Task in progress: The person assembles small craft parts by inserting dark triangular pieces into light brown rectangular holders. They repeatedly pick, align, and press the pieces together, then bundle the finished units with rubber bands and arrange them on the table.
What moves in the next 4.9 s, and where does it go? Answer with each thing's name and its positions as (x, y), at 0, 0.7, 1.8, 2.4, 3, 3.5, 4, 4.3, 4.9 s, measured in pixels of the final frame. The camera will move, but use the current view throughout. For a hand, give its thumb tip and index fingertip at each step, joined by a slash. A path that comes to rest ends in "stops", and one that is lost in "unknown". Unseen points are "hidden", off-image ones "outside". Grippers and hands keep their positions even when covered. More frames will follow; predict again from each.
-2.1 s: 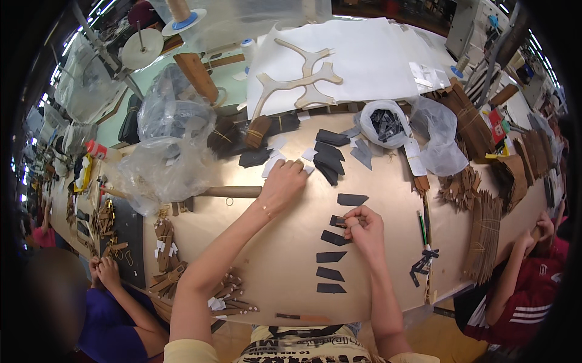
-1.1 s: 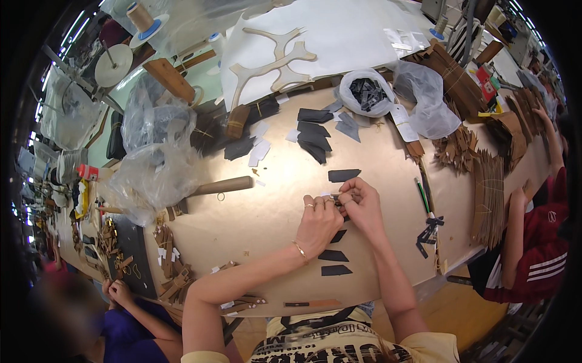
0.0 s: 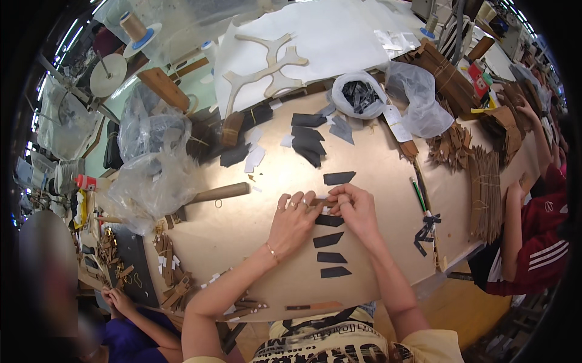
brown leather strap: (315, 307) (315, 307) (309, 305) (321, 277) (331, 239) (321, 225) stops
left hand: (311, 215)/(319, 206) (293, 201)/(290, 173) (286, 312)/(286, 304) (306, 281)/(311, 274) (318, 242)/(325, 230) (309, 224)/(307, 214) (306, 225)/(303, 217) stops
right hand: (341, 196)/(332, 194) (343, 199)/(349, 192) (328, 306)/(320, 300) (344, 255)/(320, 268) (360, 221)/(344, 229) (339, 225)/(339, 221) (335, 223)/(337, 219) stops

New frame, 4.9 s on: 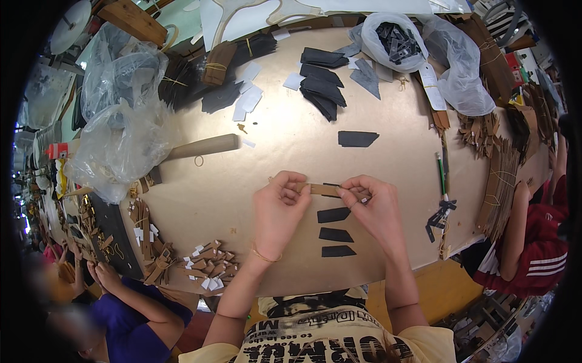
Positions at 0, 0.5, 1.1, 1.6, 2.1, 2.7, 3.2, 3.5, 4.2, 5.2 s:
brown leather strap: (325, 191) (330, 190) (331, 193) (328, 189) (328, 189) (337, 190) (337, 190) (337, 189) (326, 186) (339, 190)
left hand: (307, 189)/(304, 180) (310, 196)/(316, 187) (314, 212)/(328, 207) (307, 199)/(315, 188) (307, 201)/(318, 184) (306, 202)/(318, 184) (304, 202)/(318, 183) (305, 202)/(318, 184) (305, 192)/(318, 181) (325, 195)/(316, 187)
right hand: (344, 190)/(345, 188) (342, 188)/(345, 186) (341, 188)/(344, 187) (343, 188)/(346, 187) (342, 187)/(345, 186) (360, 195)/(362, 186) (363, 193)/(373, 184) (362, 194)/(368, 185) (332, 206)/(330, 185) (343, 185)/(347, 171)

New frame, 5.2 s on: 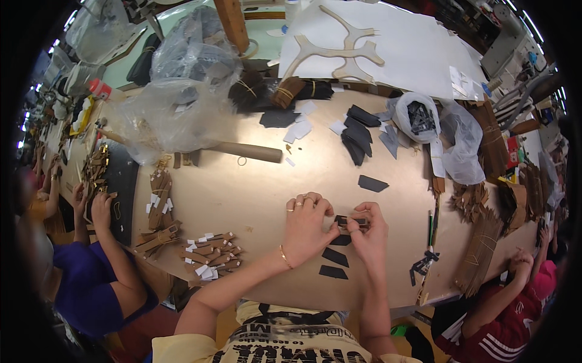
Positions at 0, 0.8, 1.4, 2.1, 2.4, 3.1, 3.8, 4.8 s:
brown leather strap: (346, 222) (357, 215) (346, 220) (343, 219) (356, 216) (218, 251) hidden hidden
dark angled reinforcement piece: (345, 221) (349, 214) (346, 218) (349, 217) (358, 214) hidden hidden hidden
small white tab: hidden (305, 128) (332, 219) (336, 213) hidden hidden hidden hidden
left hand: (334, 223)/(329, 215) (286, 135)/(285, 135) (315, 220)/(325, 217) (313, 219)/(330, 213) (329, 231)/(331, 220) (217, 258)/(215, 246) (251, 246)/(246, 225) (241, 281)/(206, 248)
right hand: (351, 219)/(357, 209) (357, 213)/(361, 204) (349, 218)/(352, 208) (336, 241)/(336, 225) (352, 222)/(358, 210) (316, 253)/(323, 235) (326, 262)/(332, 246) (213, 258)/(219, 224)

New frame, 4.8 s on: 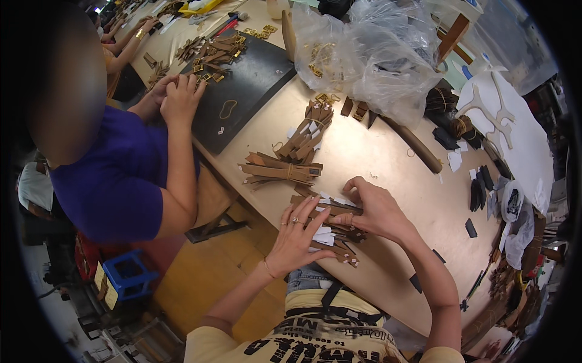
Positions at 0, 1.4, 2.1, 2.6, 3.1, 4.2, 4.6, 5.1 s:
bunch of brown straps with white tabs: (329, 227) (330, 221) (328, 228) (325, 234) (339, 242) (379, 215) (400, 243) (380, 227)
left hand: (333, 256)/(326, 208) (338, 253)/(313, 208) (333, 255)/(293, 219) (332, 271)/(309, 226) (324, 256)/(348, 220) (379, 235)/(373, 223) (382, 252)/(384, 222) (339, 185)/(398, 200)
right hand: (333, 222)/(349, 192) (337, 229)/(348, 206) (339, 243)/(347, 230) (335, 251)/(348, 219) (334, 255)/(345, 230) (401, 229)/(411, 171) (390, 230)/(398, 184) (391, 218)/(412, 179)

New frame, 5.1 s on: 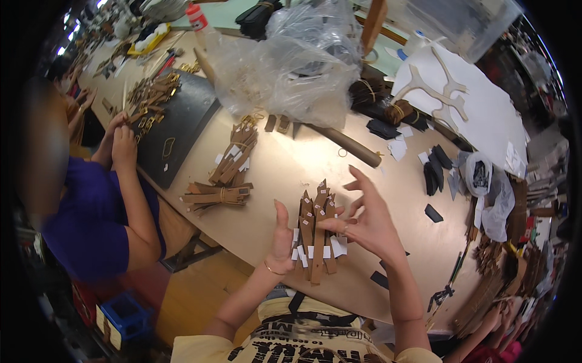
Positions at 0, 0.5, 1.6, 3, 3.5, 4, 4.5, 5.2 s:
bunch of brown straps with white tabs: (317, 233) (316, 233) (321, 242) (318, 238) (331, 243) stops
left hand: (271, 199)/(336, 202) (286, 205)/(334, 207) (303, 209)/(345, 219) (298, 207)/(343, 217) (324, 236)/(346, 230) (324, 237)/(346, 238) (324, 230)/(343, 218) (320, 224)/(353, 230)
right hand: (322, 223)/(345, 179) (323, 233)/(333, 224) (330, 241)/(331, 220) (351, 251)/(345, 230) (350, 245)/(349, 213) (349, 247)/(351, 218) (352, 238)/(354, 222) (338, 238)/(341, 211)

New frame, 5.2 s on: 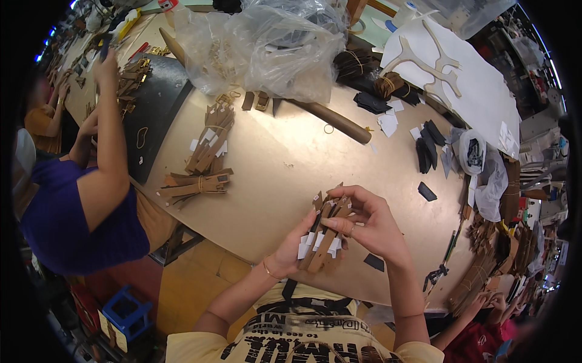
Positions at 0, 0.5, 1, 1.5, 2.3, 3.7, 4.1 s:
bunch of brown straps with white tabs: (324, 231) (326, 242) (332, 251) (323, 255) (342, 227) (331, 213) (333, 218)
left hand: (308, 208)/(343, 213) (311, 215)/(339, 223) (323, 228)/(349, 248) (311, 228)/(342, 246) (335, 229)/(344, 228) (321, 214)/(335, 214) (327, 221)/(339, 218)
right hand: (329, 225)/(330, 194) (325, 224)/(321, 185) (328, 213)/(322, 209) (315, 222)/(317, 216) (422, 262)/(424, 254) (418, 289)/(427, 285) (429, 281)/(429, 282)

